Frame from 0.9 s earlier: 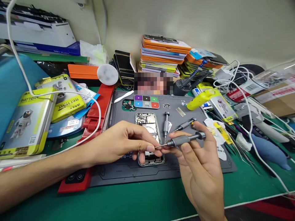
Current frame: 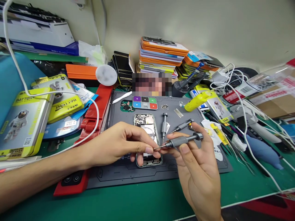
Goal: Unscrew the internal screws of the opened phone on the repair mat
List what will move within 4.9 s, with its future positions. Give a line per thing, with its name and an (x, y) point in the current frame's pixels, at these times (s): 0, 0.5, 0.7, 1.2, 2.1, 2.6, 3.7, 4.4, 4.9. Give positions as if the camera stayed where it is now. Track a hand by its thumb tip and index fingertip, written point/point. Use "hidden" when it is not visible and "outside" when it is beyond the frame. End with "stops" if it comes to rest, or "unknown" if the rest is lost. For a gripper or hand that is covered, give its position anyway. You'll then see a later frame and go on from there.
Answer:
gray precision screwdriver: (181, 141) (190, 143) (196, 147) (183, 154) (176, 152) (173, 153) (176, 149) (194, 141) (189, 128)
left hand: (159, 149)/(160, 154) (154, 143)/(156, 148) (156, 135)/(154, 145) (155, 145)/(154, 156) (153, 145)/(155, 155) (154, 144)/(155, 154) (137, 107)/(137, 126) (139, 117)/(143, 124) (156, 175)/(166, 152)
right hand: (184, 141)/(193, 123) (197, 142)/(205, 122) (196, 149)/(233, 128) (173, 157)/(193, 142) (183, 159)/(194, 146) (184, 158)/(192, 147) (169, 155)/(185, 138) (198, 136)/(204, 117) (191, 132)/(188, 119)

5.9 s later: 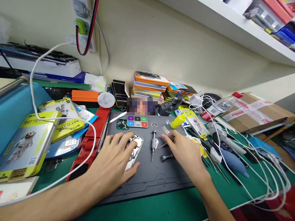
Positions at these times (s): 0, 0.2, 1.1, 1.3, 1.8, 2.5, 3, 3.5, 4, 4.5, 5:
opened smartphone: (129, 156) (129, 157) (131, 167) (132, 172) (133, 173) (133, 173) (134, 171) (135, 169) stops
gray precision screwdriver: (170, 157) (170, 157) hidden hidden hidden hidden (189, 159) (180, 162) (174, 165) stops
gray precision screwdriver: (167, 142) (168, 146) (170, 147) (168, 148) (169, 134) (173, 142) stops
gray precision screwdriver: (153, 144) (153, 144) (153, 144) (153, 144) (153, 144) (169, 147) (168, 144) stops
left hand: (133, 156)/(136, 147) (133, 156)/(135, 146) (129, 180)/(146, 177) (130, 184)/(148, 181) (130, 186)/(146, 184) (129, 184)/(150, 179) (139, 185)/(147, 166) (142, 189)/(150, 175) (142, 185)/(152, 174) (143, 186)/(149, 176) (143, 181)/(151, 179)
right hand: (164, 135)/(169, 142) (164, 137)/(169, 142) (173, 141)/(171, 131) (169, 139)/(165, 129) (162, 132)/(162, 132) (172, 138)/(170, 131) (182, 158)/(191, 146) (174, 162)/(191, 150) (168, 164)/(185, 153) (168, 163)/(186, 151) (164, 166)/(181, 153)

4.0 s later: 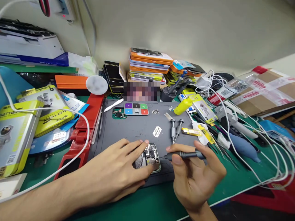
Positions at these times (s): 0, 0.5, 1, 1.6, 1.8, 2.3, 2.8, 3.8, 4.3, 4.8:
gray precision screwdriver: (181, 156) (181, 156) (181, 157) (168, 160) (167, 159) (161, 163) (159, 161) (177, 165) (169, 158) (163, 162)
left hand: (144, 177)/(154, 164) (145, 178)/(151, 167) (144, 174)/(153, 169) (143, 166)/(140, 172) (142, 166)/(140, 171) (143, 166)/(143, 168) (144, 160)/(145, 160) (144, 162)/(143, 165) stops
right hand: (173, 154)/(197, 144) (173, 153)/(198, 141) (168, 156)/(192, 143) (158, 162)/(173, 148) (158, 162)/(172, 147) (158, 164)/(163, 152) (155, 164)/(161, 150) (167, 165)/(185, 152) (164, 163)/(176, 147) (166, 168)/(167, 151)

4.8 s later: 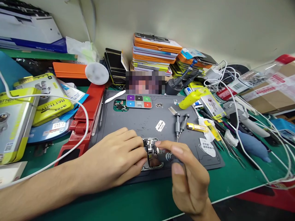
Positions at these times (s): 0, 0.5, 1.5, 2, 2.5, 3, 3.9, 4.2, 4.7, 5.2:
gray precision screwdriver: (168, 157) (178, 151) (169, 152) (165, 155) (172, 158) (178, 154) (175, 150) (171, 153) stops
left hand: (146, 158)/(143, 160) (147, 155)/(143, 157) (147, 157)/(144, 159) (146, 156)/(144, 158) (146, 154)/(144, 156) (146, 159)/(146, 161) (147, 173)/(144, 177) (147, 172)/(144, 175) (146, 172)/(144, 176) (145, 174)/(144, 176)
right hand: (170, 163)/(174, 147) (167, 154)/(189, 137) (163, 154)/(179, 140) (164, 163)/(176, 146) (162, 161)/(186, 147) (170, 154)/(195, 143) (167, 152)/(186, 138) (164, 152)/(179, 143) (164, 153)/(181, 143) (172, 160)/(184, 142)

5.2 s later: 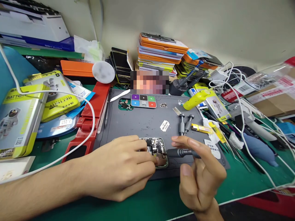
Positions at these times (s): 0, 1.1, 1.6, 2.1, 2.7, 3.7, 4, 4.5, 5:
gray precision screwdriver: (180, 153) (176, 152) (173, 152) (171, 153) (170, 154) (190, 151) stops
left hand: (151, 173)/(150, 175) (145, 175)/(139, 182) (145, 175)/(138, 182) (146, 176)/(140, 181) (149, 174)/(146, 178) (154, 148)/(155, 151) (154, 147)/(154, 152) (154, 149)/(154, 154) (151, 149)/(155, 155)
right hand: (178, 160)/(193, 143) (170, 153)/(188, 138) (171, 158)/(188, 143) (177, 159)/(182, 142) (173, 157)/(182, 145) (185, 155)/(217, 135) (186, 153)/(215, 137) (190, 152)/(213, 135) (190, 152)/(212, 134)

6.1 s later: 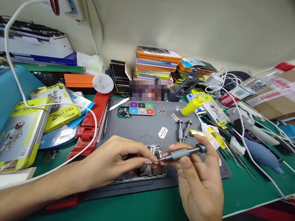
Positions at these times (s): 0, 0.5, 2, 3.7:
gray precision screwdriver: (181, 154) (181, 154) (183, 155) (202, 162)
left hand: (149, 161)/(157, 165) (152, 161)/(158, 166) (152, 159)/(157, 167) (150, 180)/(153, 179)
right hand: (185, 152)/(194, 135) (185, 152)/(194, 134) (186, 154)/(198, 137) (194, 159)/(222, 146)

